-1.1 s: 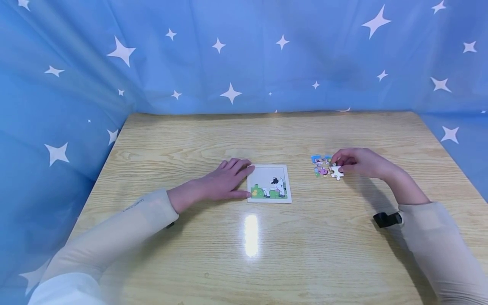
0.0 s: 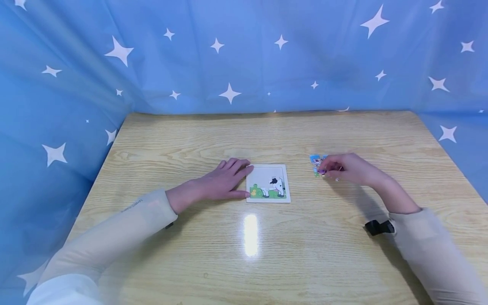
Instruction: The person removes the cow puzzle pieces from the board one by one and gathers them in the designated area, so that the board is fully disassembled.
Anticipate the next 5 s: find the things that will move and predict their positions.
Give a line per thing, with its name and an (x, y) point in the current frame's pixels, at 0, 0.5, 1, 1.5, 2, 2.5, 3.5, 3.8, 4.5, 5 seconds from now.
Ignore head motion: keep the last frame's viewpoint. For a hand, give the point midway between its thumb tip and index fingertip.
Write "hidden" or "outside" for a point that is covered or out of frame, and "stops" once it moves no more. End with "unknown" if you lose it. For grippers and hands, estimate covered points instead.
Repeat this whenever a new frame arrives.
right hand: (329, 174) (318, 176) (306, 179) (296, 181) (288, 182) (282, 184) stops

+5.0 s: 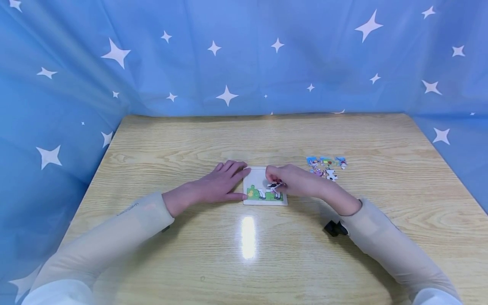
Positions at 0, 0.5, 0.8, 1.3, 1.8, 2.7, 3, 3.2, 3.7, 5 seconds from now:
puzzle piece with black cow spot: (274, 186) (275, 183) (280, 181) (291, 178) (305, 176) (323, 173) (328, 172) (332, 170) (344, 171) (344, 174)
right hand: (279, 188) (282, 185) (285, 183) (296, 180) (308, 178) (328, 173) (334, 171) (338, 169) (348, 168) (351, 171)

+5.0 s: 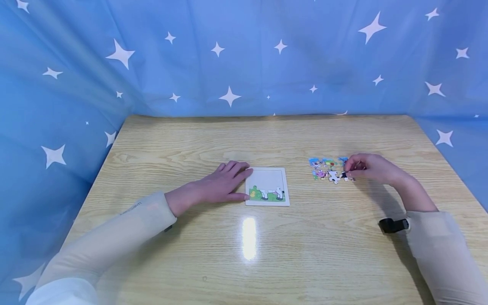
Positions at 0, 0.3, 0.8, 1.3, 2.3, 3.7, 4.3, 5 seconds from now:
right hand: (353, 173) (350, 175) (338, 176) (318, 179) (295, 183) (271, 192) (267, 194) (264, 193)

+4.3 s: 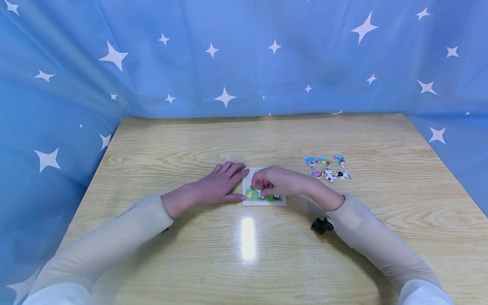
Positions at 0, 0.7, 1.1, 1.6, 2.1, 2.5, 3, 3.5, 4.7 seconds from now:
green puzzle piece with yellow flower: (252, 195) (252, 195) (251, 195) (252, 195) (251, 195) (252, 194) (255, 196) (263, 195) (291, 191)
right hand: (263, 193) (261, 193) (260, 194) (260, 193) (260, 193) (259, 191) (264, 190) (272, 189) (298, 186)

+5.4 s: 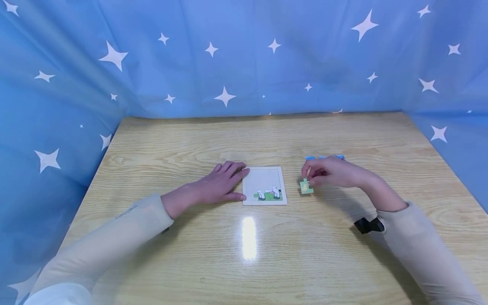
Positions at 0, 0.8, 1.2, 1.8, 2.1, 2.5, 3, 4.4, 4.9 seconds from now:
green puzzle piece with yellow flower: (307, 187) (315, 186) (318, 187) (319, 186) (318, 186) (318, 188) (318, 188) hidden hidden
right hand: (311, 182) (322, 179) (324, 180) (325, 181) (324, 181) (326, 183) (317, 186) (287, 191) (280, 193)

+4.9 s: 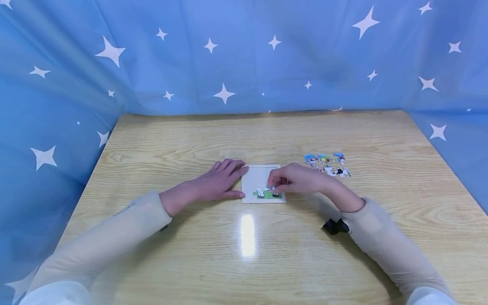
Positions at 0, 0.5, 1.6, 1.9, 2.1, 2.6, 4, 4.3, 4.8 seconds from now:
green puzzle piece with cow legs: (262, 194) (262, 194) (262, 194) (263, 192) (264, 192) (264, 192) (282, 190) (288, 187) (297, 186)
right hand: (279, 191) (273, 194) (269, 194) (269, 193) (270, 192) (270, 193) (289, 188) (295, 186) (304, 186)

